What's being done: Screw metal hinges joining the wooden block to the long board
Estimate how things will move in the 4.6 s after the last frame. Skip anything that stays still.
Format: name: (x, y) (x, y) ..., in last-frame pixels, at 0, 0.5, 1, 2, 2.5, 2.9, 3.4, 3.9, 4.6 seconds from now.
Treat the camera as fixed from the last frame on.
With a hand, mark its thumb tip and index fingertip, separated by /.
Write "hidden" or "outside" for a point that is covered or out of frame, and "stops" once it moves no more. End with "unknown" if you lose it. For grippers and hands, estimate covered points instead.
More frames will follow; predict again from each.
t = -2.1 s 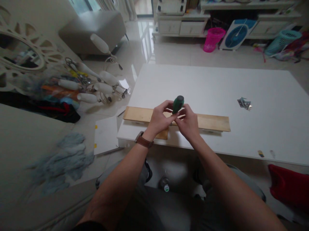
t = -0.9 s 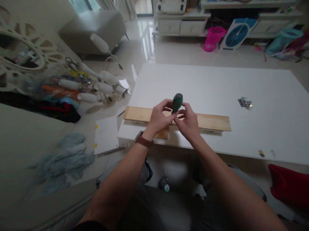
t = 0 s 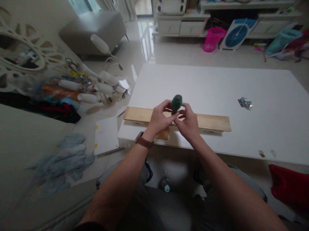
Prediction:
green-handled screwdriver: (176, 107) (177, 106) (177, 106) (178, 106) (179, 105) (179, 104) (179, 104) (178, 105) (172, 99)
left hand: (182, 113)/(177, 107) (182, 113)/(177, 106) (182, 113)/(177, 107) (182, 112)/(177, 106) (181, 111)/(178, 105) (182, 112)/(177, 105) (182, 112)/(178, 105) (183, 112)/(178, 106) (176, 105)/(169, 99)

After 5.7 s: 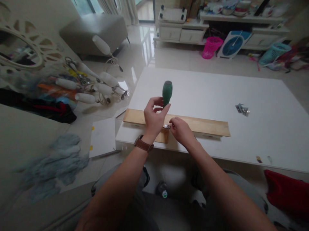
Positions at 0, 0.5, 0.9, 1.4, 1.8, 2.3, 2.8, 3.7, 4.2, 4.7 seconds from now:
green-handled screwdriver: (167, 98) (165, 98) (164, 98) (165, 98) (169, 98) (174, 98) (177, 103) (179, 104) (177, 106) (176, 108)
small metal screw: (170, 124) (170, 125) (172, 125) (185, 126) (202, 141) (199, 139) hidden hidden hidden hidden
left hand: (169, 104)/(164, 100) (169, 103)/(163, 101) (169, 104)/(162, 101) (169, 104)/(163, 101) (172, 104)/(167, 102) (176, 105)/(171, 102) (181, 109)/(175, 106) (181, 110)/(174, 109) (181, 112)/(175, 107) (181, 114)/(174, 108)
right hand: (173, 126)/(169, 127) (173, 125)/(168, 126) (173, 125)/(171, 128) (188, 130)/(187, 131) (204, 143)/(203, 146) (202, 142)/(201, 144) (185, 123)/(187, 118) (173, 115)/(176, 111) (171, 116)/(174, 112) (171, 117)/(173, 113)

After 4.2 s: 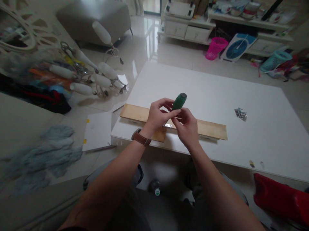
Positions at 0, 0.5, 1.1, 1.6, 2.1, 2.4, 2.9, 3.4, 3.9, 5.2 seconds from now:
green-handled screwdriver: (178, 105) (176, 107) (174, 108) (174, 107) (173, 108) (173, 106) stops
left hand: (181, 111)/(175, 105) (181, 113)/(174, 107) (178, 113)/(173, 109) (177, 113)/(172, 105) (173, 115)/(174, 105) (174, 115)/(175, 107) stops
right hand: (171, 115)/(174, 111) (171, 116)/(172, 112) (168, 119)/(170, 114) stops

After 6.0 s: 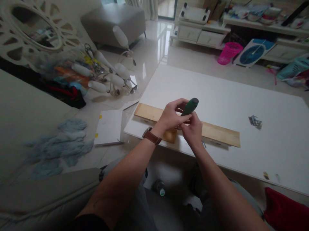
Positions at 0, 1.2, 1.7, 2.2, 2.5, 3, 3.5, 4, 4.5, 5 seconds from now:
green-handled screwdriver: (189, 109) (189, 108) (189, 108) (189, 107) (190, 107) (189, 107) (189, 108) (188, 107) (192, 107) (185, 94)
left hand: (190, 117)/(191, 107) (190, 116)/(191, 106) (190, 116)/(191, 106) (190, 115)/(191, 106) (190, 115)/(191, 105) (190, 115)/(191, 105) (190, 115)/(191, 105) (190, 115)/(191, 105) (191, 115)/(192, 104) (184, 102)/(185, 92)
right hand: (180, 121)/(182, 114) (180, 121)/(182, 115) (180, 121)/(183, 115) (180, 121)/(183, 115) (179, 121)/(183, 114) (179, 120)/(183, 114) (179, 121)/(184, 113) (180, 121)/(183, 113) (181, 121)/(183, 112) (175, 123)/(178, 119)

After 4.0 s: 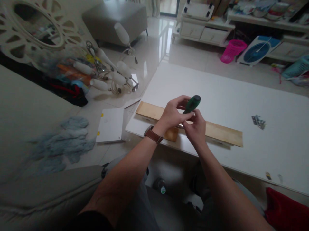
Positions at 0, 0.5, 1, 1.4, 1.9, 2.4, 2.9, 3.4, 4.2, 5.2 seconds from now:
green-handled screwdriver: (191, 106) (194, 105) (188, 93) (182, 91) stops
left hand: (193, 114)/(193, 103) (193, 114)/(194, 103) (187, 101)/(187, 90) (182, 97)/(182, 87) stops
right hand: (182, 120)/(185, 112) (182, 119)/(185, 110) (177, 121)/(180, 118) (176, 123)/(177, 127) (177, 124)/(177, 126) (178, 123)/(176, 125) (178, 123)/(176, 125) (177, 123)/(176, 124) (179, 123)/(175, 124) (178, 126)/(175, 127)

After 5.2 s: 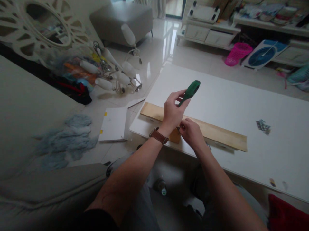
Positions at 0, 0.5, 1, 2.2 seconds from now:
small metal screw: (180, 127) (180, 127) (179, 129) (198, 143)
silver metal hinge: (178, 128) (178, 130) hidden (183, 137)
right hand: (182, 128)/(179, 129) (182, 128)/(180, 129) (183, 132)/(181, 134) (198, 142)/(199, 146)

